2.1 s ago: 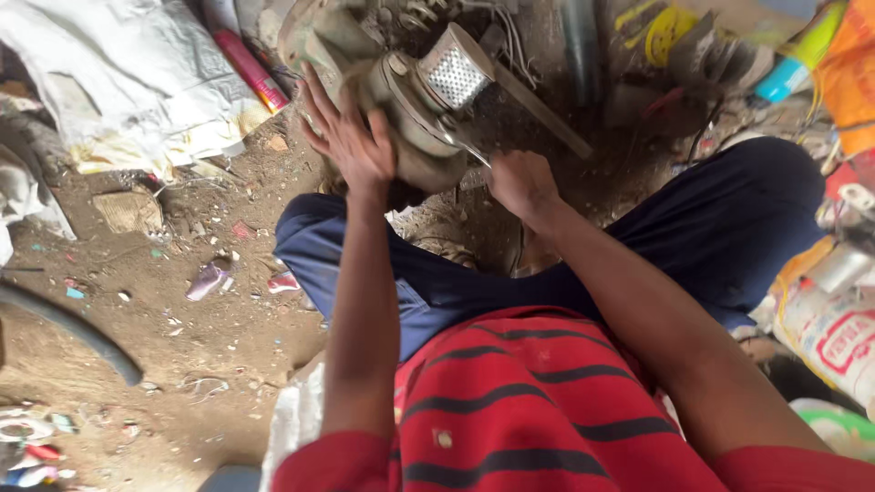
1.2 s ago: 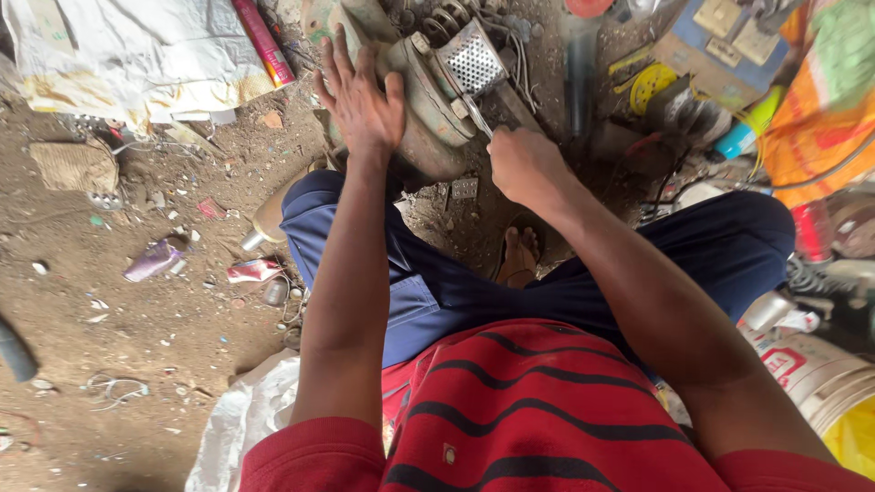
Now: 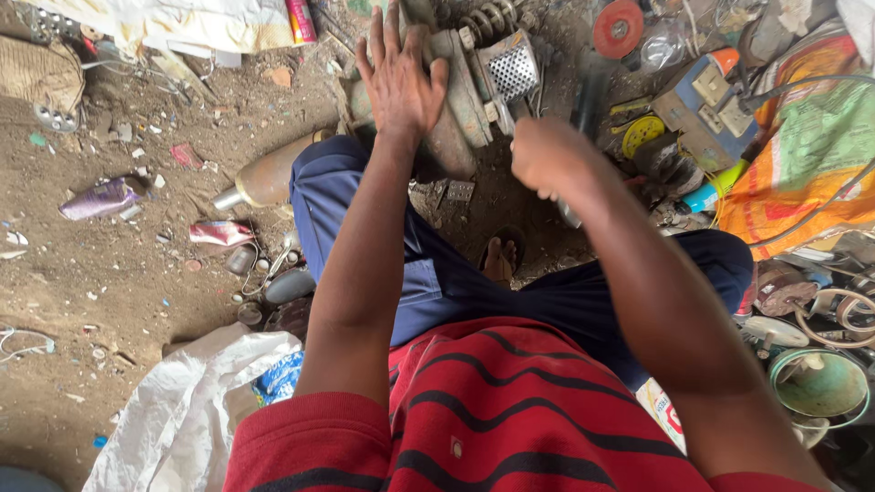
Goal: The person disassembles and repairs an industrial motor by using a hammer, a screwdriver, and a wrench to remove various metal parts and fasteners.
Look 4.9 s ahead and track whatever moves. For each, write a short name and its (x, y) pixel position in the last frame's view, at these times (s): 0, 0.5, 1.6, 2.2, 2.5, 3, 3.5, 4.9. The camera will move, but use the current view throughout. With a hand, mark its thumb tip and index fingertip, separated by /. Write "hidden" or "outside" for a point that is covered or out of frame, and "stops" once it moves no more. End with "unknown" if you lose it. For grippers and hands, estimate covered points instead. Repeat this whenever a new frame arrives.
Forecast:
silver open-ended wrench: (530, 157) (524, 151) (503, 178) (497, 167) (490, 157) (528, 149) (527, 159) (522, 164)
left hand: (440, 63)/(420, 29) (441, 59)/(414, 17) (444, 72)/(416, 49) (431, 66)/(407, 30) (424, 61)/(406, 37) (423, 60)/(409, 39) (428, 63)/(413, 42) (433, 82)/(418, 69)
right hand: (526, 161)/(533, 172) (517, 151)/(526, 167) (495, 178)/(503, 176) (493, 168)/(502, 166) (487, 166)/(497, 162) (524, 166)/(531, 167) (507, 147)/(522, 154) (500, 154)/(527, 183)

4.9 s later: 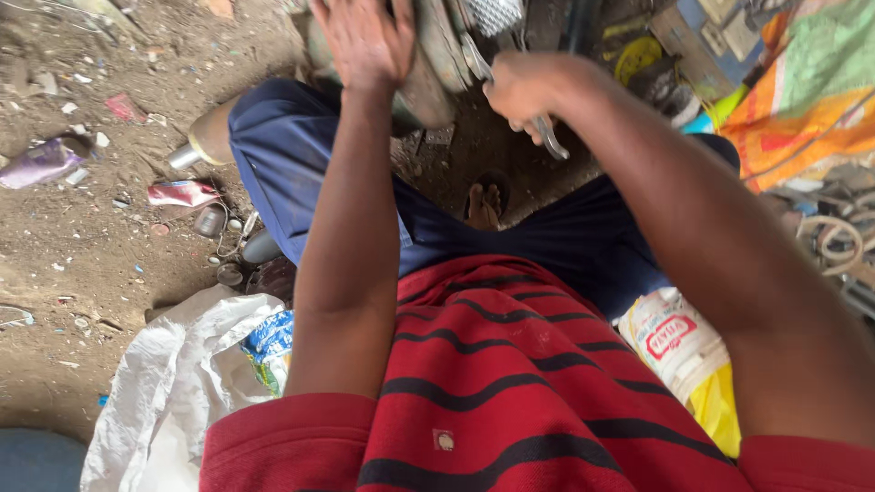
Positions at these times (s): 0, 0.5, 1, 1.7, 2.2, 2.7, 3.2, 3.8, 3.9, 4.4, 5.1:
silver open-ended wrench: (514, 98) (516, 132) (504, 123) (491, 106) (490, 117) (540, 92) (482, 102) (485, 109) (481, 105) (488, 122) (478, 121)
right hand: (488, 88)/(520, 120) (498, 118)/(517, 145) (488, 114)/(504, 133) (479, 104)/(492, 126) (476, 111)/(495, 128) (535, 105)/(537, 88) (485, 109)/(481, 99) (468, 75)/(473, 100) (461, 82)/(477, 98) (472, 122)/(481, 133) (518, 108)/(510, 132)

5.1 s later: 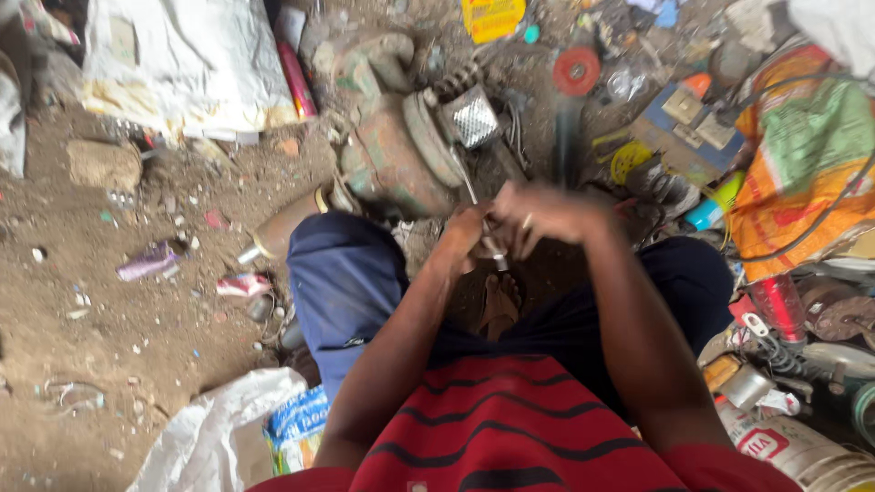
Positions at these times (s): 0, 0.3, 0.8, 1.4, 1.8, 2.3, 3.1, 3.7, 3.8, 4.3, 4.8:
silver open-ended wrench: (476, 206) (459, 197) (481, 199) (496, 212) (497, 210) (494, 211) (497, 205) (484, 184) (502, 217) (488, 214) (475, 207)
wooden-handled hammer: (510, 167) (503, 161) (566, 155) (513, 154) (523, 165) (533, 173) (534, 141) (531, 199) (527, 190) (534, 193) (554, 174)
left hand: (491, 203)/(504, 209) (474, 178)/(485, 196) (497, 185)/(504, 206) (515, 207)/(512, 211) (522, 215)/(498, 218) (518, 211)/(493, 218) (515, 212)/(511, 223) (519, 223)/(517, 226) (518, 224)/(518, 232) (520, 231)/(519, 236) (488, 213)/(498, 229)
right hand: (508, 194)/(505, 214) (510, 190)/(524, 159) (590, 174)/(619, 175) (558, 155)/(603, 164) (570, 167)/(605, 171) (582, 186)/(615, 178) (575, 165)/(597, 150) (549, 215)/(568, 190) (555, 206)/(582, 189) (568, 206)/(587, 182) (573, 194)/(604, 203)

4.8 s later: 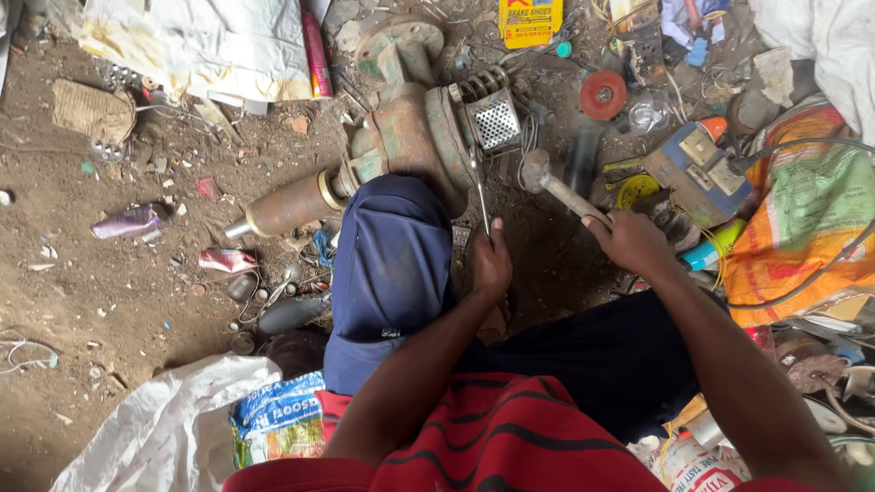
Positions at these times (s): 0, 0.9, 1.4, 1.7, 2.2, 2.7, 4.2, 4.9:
silver open-ended wrench: (485, 216) (476, 209) (440, 139) (451, 145) (433, 62) (429, 66) (451, 101) (433, 115)
wooden-handled hammer: (571, 200) (575, 186) (588, 154) (584, 154) (589, 146) (592, 138) (606, 127) (546, 157)
left hand: (499, 224)/(504, 241) (475, 229)/(471, 184) (422, 167)/(439, 145) (435, 163)/(450, 146) (416, 25)/(404, 14) outside/(388, 18) (412, 31)/(428, 63) (385, 110)/(393, 99)
right hand: (585, 222)/(611, 236) (588, 210)/(612, 218) (604, 183)/(634, 208) (604, 182)/(634, 200) (610, 179)/(638, 200) (613, 169)/(644, 189) (624, 156)/(649, 184) (549, 187)/(551, 184)

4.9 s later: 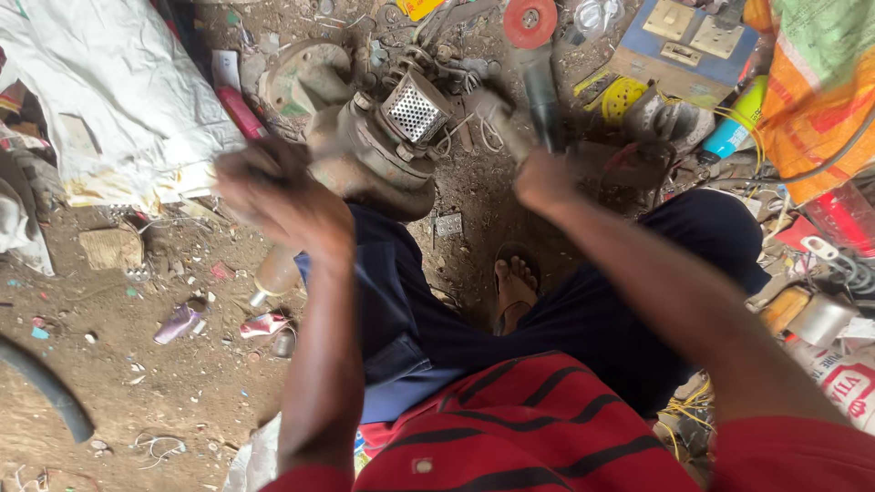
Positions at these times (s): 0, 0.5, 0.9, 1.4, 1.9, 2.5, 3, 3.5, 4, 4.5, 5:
silver open-ended wrench: (308, 160) (488, 253) (487, 203) (480, 199) (481, 191) (493, 185) (495, 194) (489, 202) (495, 191) (502, 245) (471, 245)
wooden-handled hammer: (514, 139) (467, 201) stops
left hand: (252, 175)/(269, 161) (547, 345)/(546, 309) (366, 115)/(345, 108) (381, 129)/(362, 105) (389, 127)/(369, 102) (390, 126)/(368, 98) (395, 138)/(378, 113) (399, 140)/(385, 118) (381, 142)/(368, 118) (375, 135)/(362, 113) (375, 135)/(365, 114)
right hand: (524, 168)/(527, 164) (476, 221)/(464, 248) (477, 202)/(479, 183) (465, 187)/(480, 183) (480, 182)/(494, 192) (483, 177)/(497, 190) (474, 186)/(493, 190) (473, 188)/(485, 199) (474, 179)/(489, 184) (492, 229)/(490, 209) (499, 203)/(521, 190)

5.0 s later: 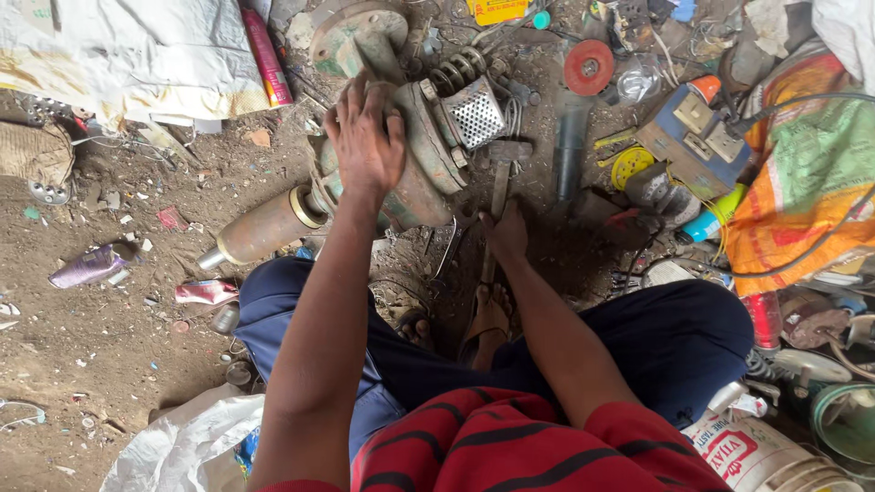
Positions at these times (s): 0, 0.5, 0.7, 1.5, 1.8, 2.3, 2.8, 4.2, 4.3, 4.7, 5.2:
silver open-ended wrench: (446, 246) (446, 246) (446, 246) (453, 253) (456, 256) (442, 202) (444, 203) (459, 194) (459, 196) (468, 201) (462, 170)
wooden-handled hammer: (498, 198) (498, 198) (498, 198) (498, 198) (498, 198) (498, 198) (513, 189) (503, 236) (503, 247) (483, 252) (461, 269)
left hand: (393, 117)/(384, 89) (395, 117)/(381, 87) (406, 121)/(391, 89) (436, 239)/(439, 210) (455, 281)/(444, 272) (449, 242)/(457, 239) (450, 236)/(443, 213) (474, 216)/(484, 230) (473, 213)/(484, 221) (479, 213)/(484, 214) (503, 221)/(487, 216)
right hand: (482, 214)/(506, 206) (501, 214)/(515, 208) (530, 213)/(542, 208) (454, 278)/(433, 267) (466, 276)/(453, 270) (519, 198)/(517, 184) (512, 214)/(526, 183) (541, 232)/(554, 198) (525, 238)/(545, 206) (520, 248)/(535, 216) (503, 260)/(524, 230)

